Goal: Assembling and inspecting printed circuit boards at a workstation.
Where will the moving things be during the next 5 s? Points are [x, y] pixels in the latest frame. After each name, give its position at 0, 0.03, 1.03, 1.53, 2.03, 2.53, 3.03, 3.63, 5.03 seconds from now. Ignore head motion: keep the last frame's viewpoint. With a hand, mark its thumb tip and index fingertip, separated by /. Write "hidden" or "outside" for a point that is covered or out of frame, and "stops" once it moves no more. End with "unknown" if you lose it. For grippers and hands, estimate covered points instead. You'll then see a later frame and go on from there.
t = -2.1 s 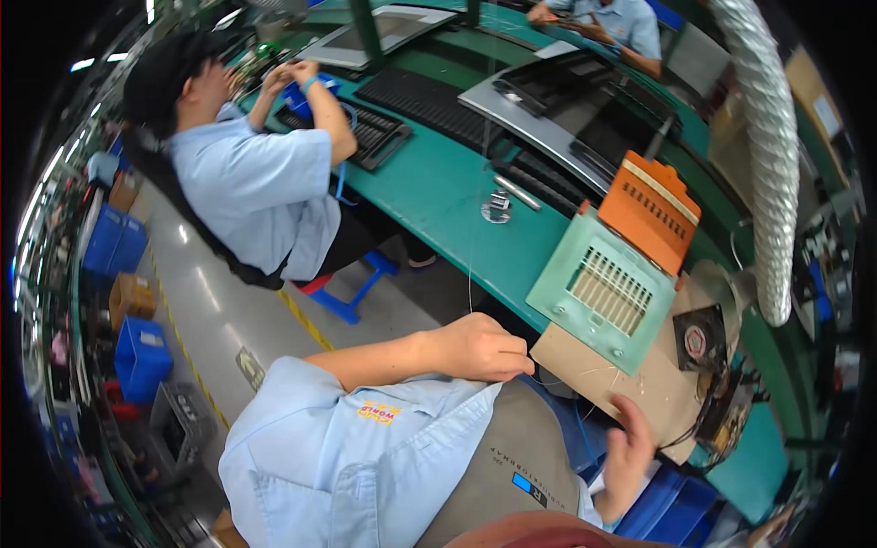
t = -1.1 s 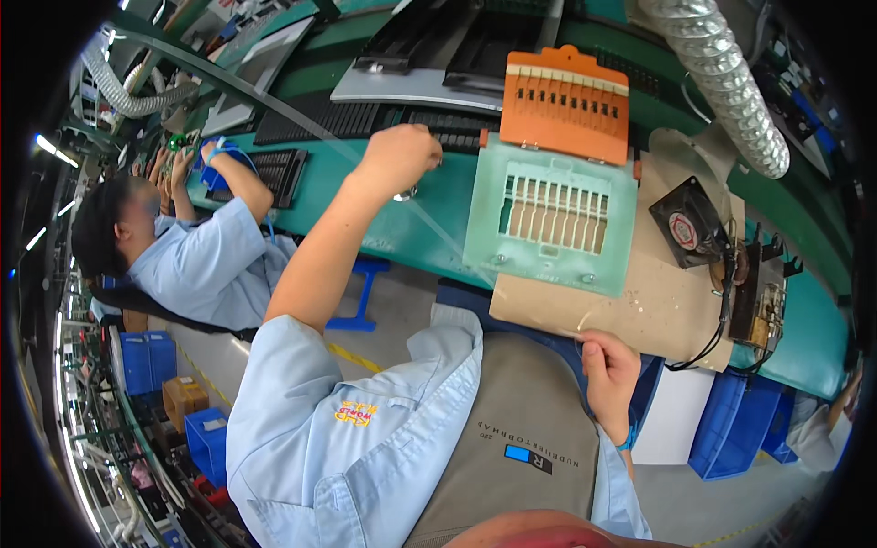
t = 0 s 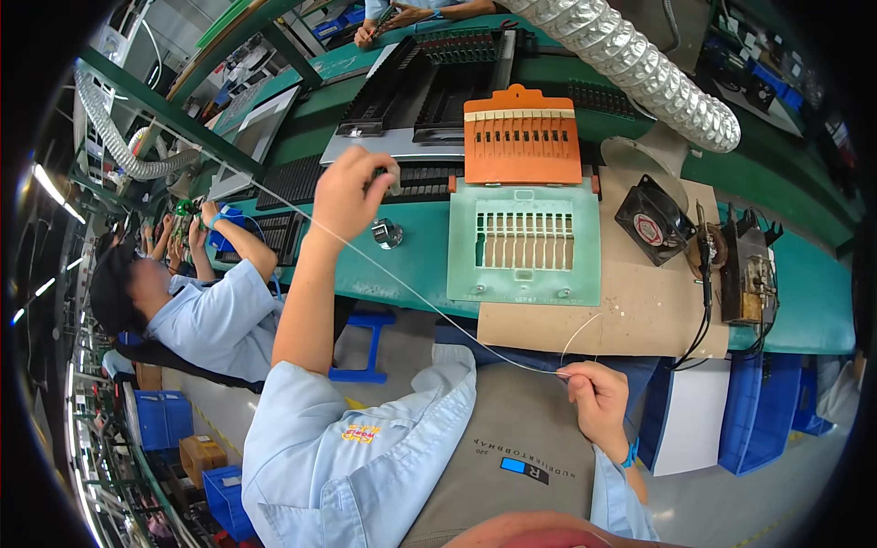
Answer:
thin silver solder wire: [391, 275] [397, 277] [452, 300] [470, 303] [463, 328] [459, 382] [466, 379] [461, 383] [458, 381]
silver metal cylinder: [393, 175] [390, 175] [520, 336] [524, 338] [530, 343] [532, 345] [532, 352] hidden [533, 356]
left hand: [389, 183]/[389, 178] [382, 180]/[382, 174] [520, 346]/[538, 327] [527, 354]/[546, 328] [530, 353]/[549, 332] [516, 348]/[537, 341] [519, 357]/[533, 352] [514, 343]/[531, 338] [520, 366]/[540, 352]
right hand: [568, 380]/[561, 376] [569, 380]/[562, 376] [550, 356]/[544, 349] [554, 354]/[546, 352] [550, 356]/[544, 353] [554, 361]/[549, 355] [543, 364]/[542, 364] [548, 364]/[545, 362] [558, 363]/[557, 355]

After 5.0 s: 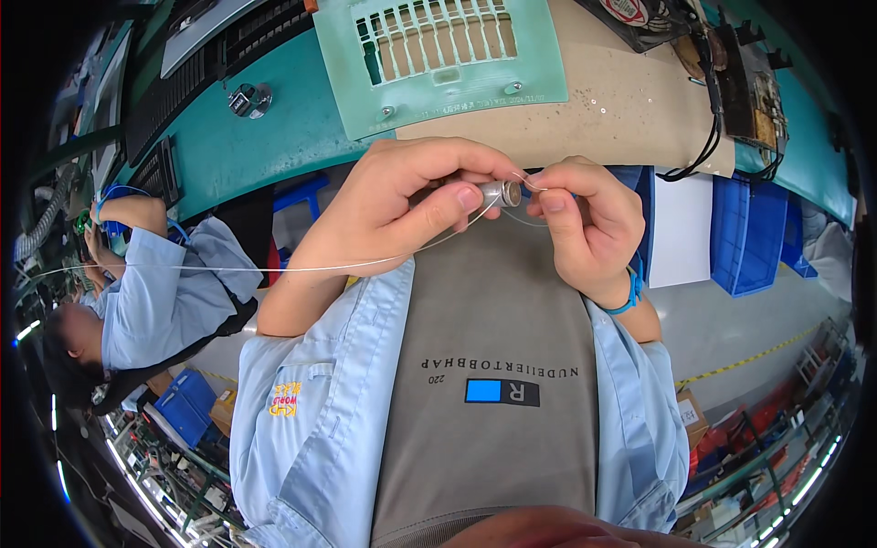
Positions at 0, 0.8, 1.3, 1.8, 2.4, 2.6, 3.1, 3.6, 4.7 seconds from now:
thin silver solder wire: [391, 258] [383, 243] [380, 199] [379, 222] [329, 158] [306, 188] [303, 159] [359, 200] [305, 161]
silver metal cylinder: [491, 193] [468, 178] [463, 169] [465, 194] [342, 82] [297, 65] [326, 73] [316, 80] [316, 80]
left hand: [474, 209]/[500, 182] [482, 204]/[499, 166] [470, 180]/[494, 154] [459, 184]/[489, 175] [351, 110]/[347, 62] [307, 84]/[293, 35] [317, 80]/[289, 38] [460, 177]/[464, 147] [469, 175]/[476, 160]
right hand: [531, 193]/[528, 183] [536, 191]/[529, 181] [539, 192]/[532, 179] [541, 187]/[537, 175] [551, 180]/[543, 168] [546, 179]/[536, 171] [539, 180]/[532, 175] [521, 185]/[515, 179] [500, 186]/[496, 173]

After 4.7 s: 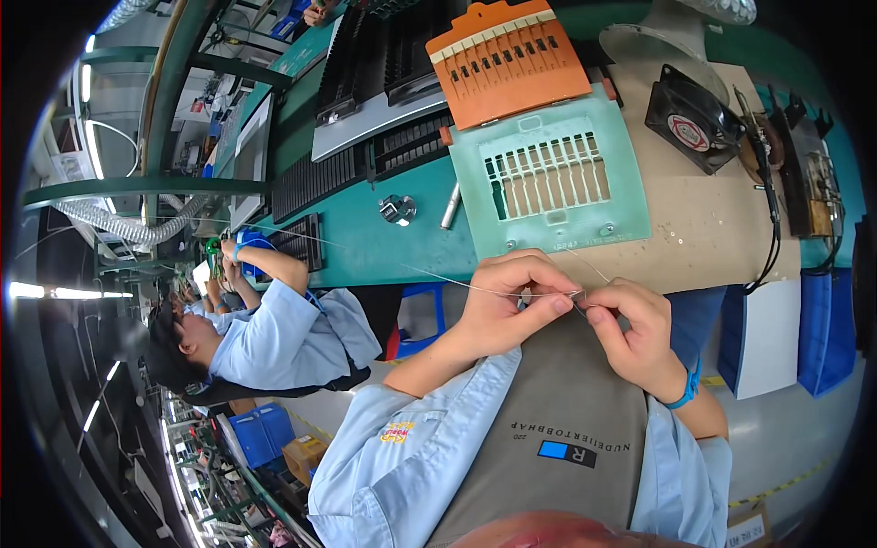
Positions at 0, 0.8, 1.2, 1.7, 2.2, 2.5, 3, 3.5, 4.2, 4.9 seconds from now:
thin silver solder wire: [445, 278] [511, 250] [499, 259] [506, 268] [509, 259] [552, 280] [457, 300] [457, 309] [455, 312] [419, 296]
left hand: [566, 304]/[572, 293] [567, 322]/[573, 309] [576, 312]/[578, 303] [579, 310]/[581, 302] [572, 316]/[577, 308] [570, 311]/[581, 304] [568, 313]/[575, 307] [572, 321]/[575, 318] [577, 319]/[582, 319] [568, 334]/[575, 335]
right hand: [590, 313]/[586, 304] [591, 320]/[590, 309] [594, 315]/[594, 311] [589, 318]/[593, 315] [597, 306]/[601, 304] [597, 307]/[601, 310] [591, 314]/[596, 314] [588, 322]/[593, 319] stops

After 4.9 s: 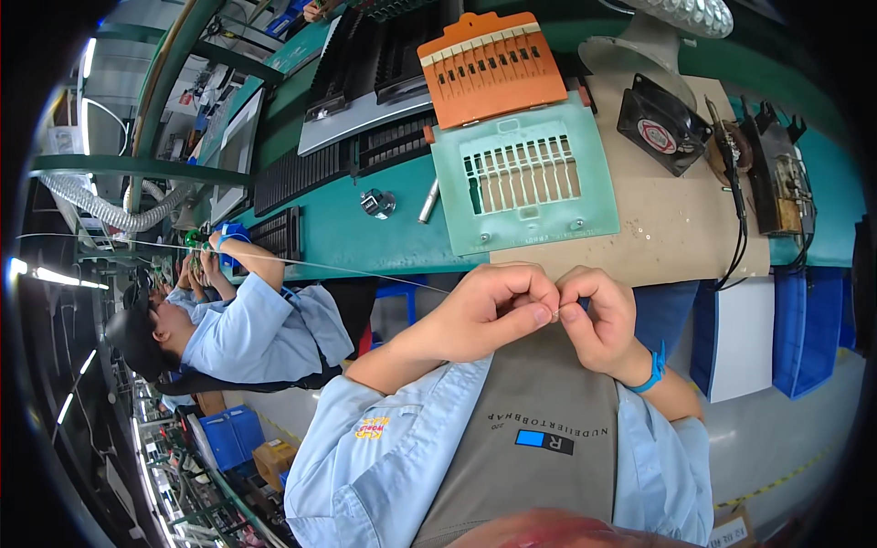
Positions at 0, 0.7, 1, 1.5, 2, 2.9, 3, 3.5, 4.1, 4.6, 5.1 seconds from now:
thin silver solder wire: [397, 278] [431, 294] [447, 291] [439, 284] [430, 293] [459, 298] [442, 321] [468, 329] [509, 317] [528, 300] [632, 275]
left hand: [540, 318]/[546, 318] [546, 321]/[545, 318] [549, 314]/[549, 311] [543, 297]/[547, 294] [531, 296]/[537, 291] [414, 295]/[417, 290] [404, 316]/[407, 312] [424, 326]/[425, 323] [454, 317]/[454, 317] stops
right hand: [557, 308]/[560, 305] [560, 315]/[565, 311] [557, 315]/[563, 310] [560, 303]/[566, 298] [556, 301]/[561, 296] [557, 334]/[558, 334] [561, 343]/[561, 342] [573, 348]/[568, 349] [586, 350]/[579, 344] [601, 335]/[593, 317] [627, 344]/[631, 330]

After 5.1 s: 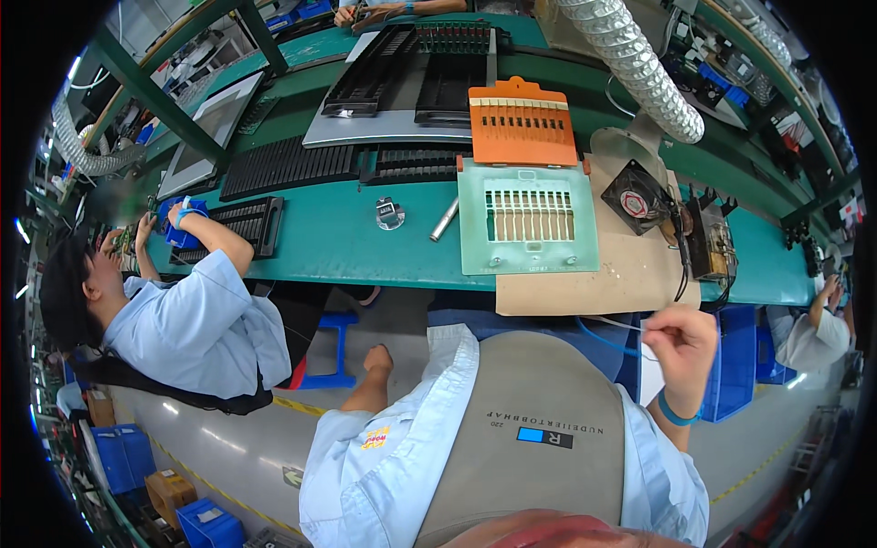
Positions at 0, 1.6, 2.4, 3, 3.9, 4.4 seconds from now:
thin silver solder wire: [589, 316] [367, 174] [341, 184] [339, 26] [347, 140] [347, 145]
green circuit board panel: [454, 37] [461, 36] [451, 24] [445, 56] [443, 46] [422, 36]
left hand: [383, 354]/[383, 354] [415, 28]/[409, 13] [409, 13]/[411, 10] [371, 46]/[385, 39] [364, 50]/[371, 33] [363, 35]/[364, 33]
right hand: [636, 338]/[643, 324] [572, 305]/[564, 284] [584, 311]/[576, 292] [575, 320]/[566, 301] stops

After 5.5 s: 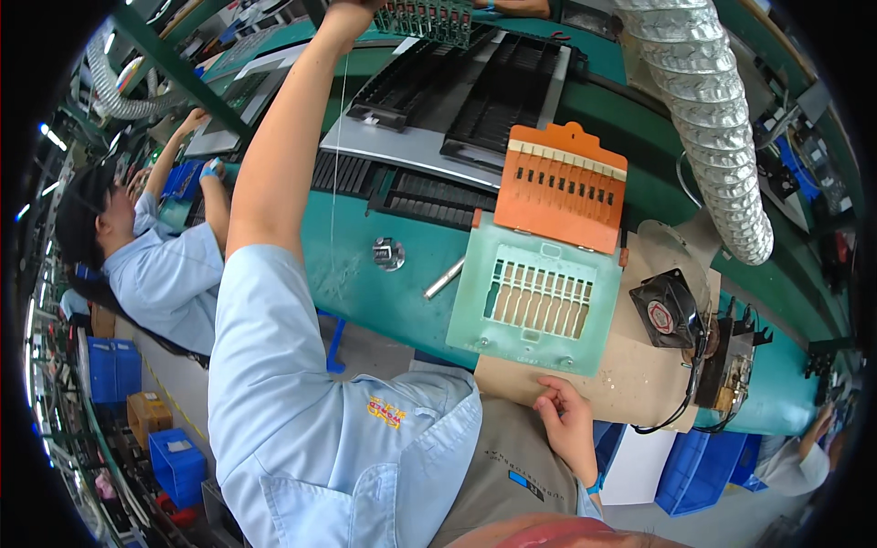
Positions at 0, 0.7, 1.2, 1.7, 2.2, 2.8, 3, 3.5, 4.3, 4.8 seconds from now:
thin silver solder wire: [338, 137] hidden hidden hidden hidden [350, 197] [333, 196] [393, 260] [519, 390] [526, 398]
green circuit board panel: [425, 19] [437, 0] [435, 31] [438, 38] [438, 37] [434, 38] [434, 38] [434, 38] hidden hidden
left hand: [383, 6]/[388, 5] outside [389, 18]/[391, 16] [408, 26]/[408, 23] [401, 26]/[406, 18] outside [361, 1]/[359, 5] [503, 448]/[519, 446] [506, 404]/[528, 373] [498, 391]/[509, 382]
right hand: [542, 403]/[540, 383] [549, 400]/[543, 384] [555, 395]/[548, 385] [557, 394]/[551, 386] [558, 391]/[551, 383] [556, 383]/[550, 373] [553, 384]/[547, 372] [555, 404]/[550, 386] [551, 424]/[547, 419] [542, 414]/[539, 411]

